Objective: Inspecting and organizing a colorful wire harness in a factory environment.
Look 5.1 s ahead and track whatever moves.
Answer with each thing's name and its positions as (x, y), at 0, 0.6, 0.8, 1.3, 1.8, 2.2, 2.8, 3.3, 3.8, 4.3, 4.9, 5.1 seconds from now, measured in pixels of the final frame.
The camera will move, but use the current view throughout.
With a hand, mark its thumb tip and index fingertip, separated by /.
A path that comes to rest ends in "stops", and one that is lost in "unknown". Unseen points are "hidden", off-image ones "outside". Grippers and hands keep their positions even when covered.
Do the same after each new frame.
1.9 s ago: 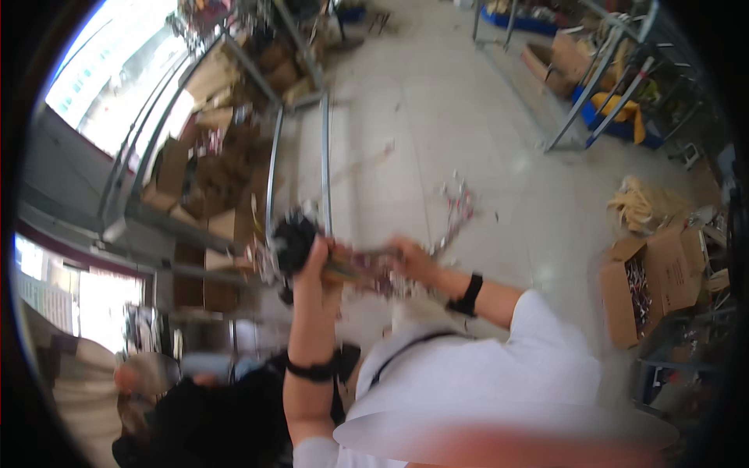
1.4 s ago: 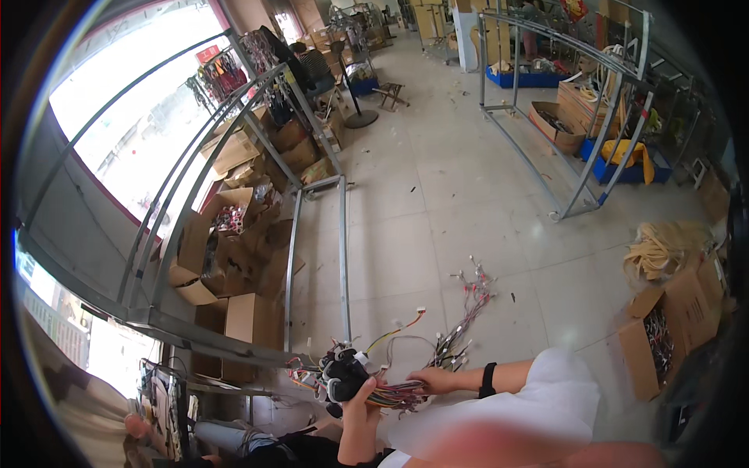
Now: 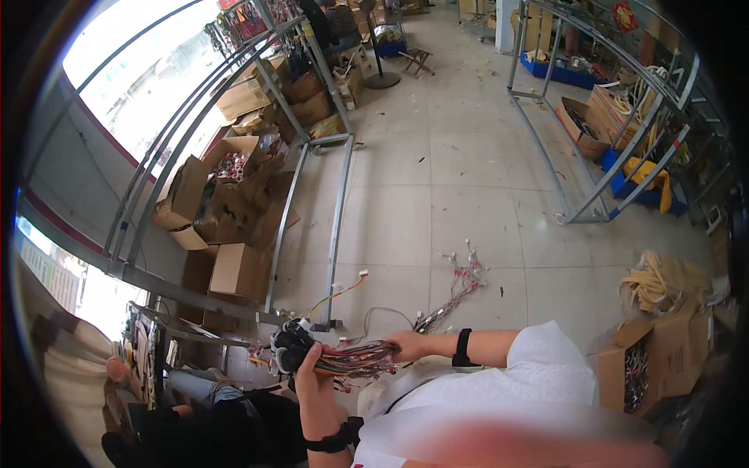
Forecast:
multicolored wire harness bundle: (348, 359) (341, 354) (340, 358) (335, 354) (335, 349) (331, 344) (340, 347) (338, 354) stops
left hand: (317, 346)/(317, 342) (304, 340)/(310, 340) (305, 344)/(308, 344) (304, 339)/(305, 339) (303, 335)/(304, 335) (310, 335)/(306, 328) (311, 329)/(313, 329) (311, 339)/(312, 339) stops
right hand: (391, 361)/(386, 352) (381, 350)/(375, 341) (377, 358)/(370, 348) (372, 356)/(364, 345) (368, 359)/(357, 348) (364, 358)/(353, 347) (371, 363)/(359, 354) (368, 372)/(356, 363) (368, 373)/(351, 361) (368, 375)/(354, 366) stops

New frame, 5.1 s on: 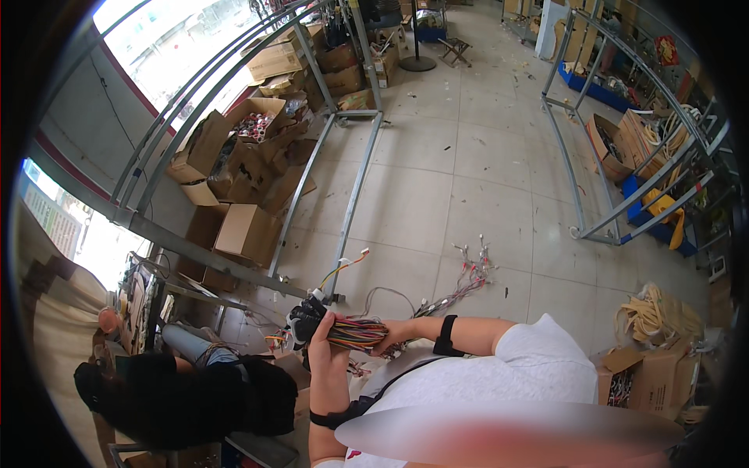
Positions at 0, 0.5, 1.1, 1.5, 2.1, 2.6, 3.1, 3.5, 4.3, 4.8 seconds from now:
multicolored wire harness bundle: (350, 332) (342, 335) (338, 337) (337, 335) (339, 334) (341, 332) (346, 330) (345, 348) (325, 358) (334, 354)
left hand: (331, 313)/(330, 315) (317, 315)/(319, 316) (312, 322)/(315, 322) (304, 320)/(309, 322) (312, 318)/(314, 319) (315, 316)/(317, 318) (319, 316)/(321, 317) (331, 335)/(331, 332) (332, 360)/(325, 349) (343, 358)/(344, 356)
right hand: (375, 355)/(364, 346) (386, 332)/(373, 321) (381, 332)/(371, 326) (377, 337)/(367, 327) (371, 344)/(359, 327) (368, 344)/(360, 324) (368, 350)/(357, 319) (391, 333)/(379, 318) (334, 386)/(322, 373) (335, 385)/(338, 384)

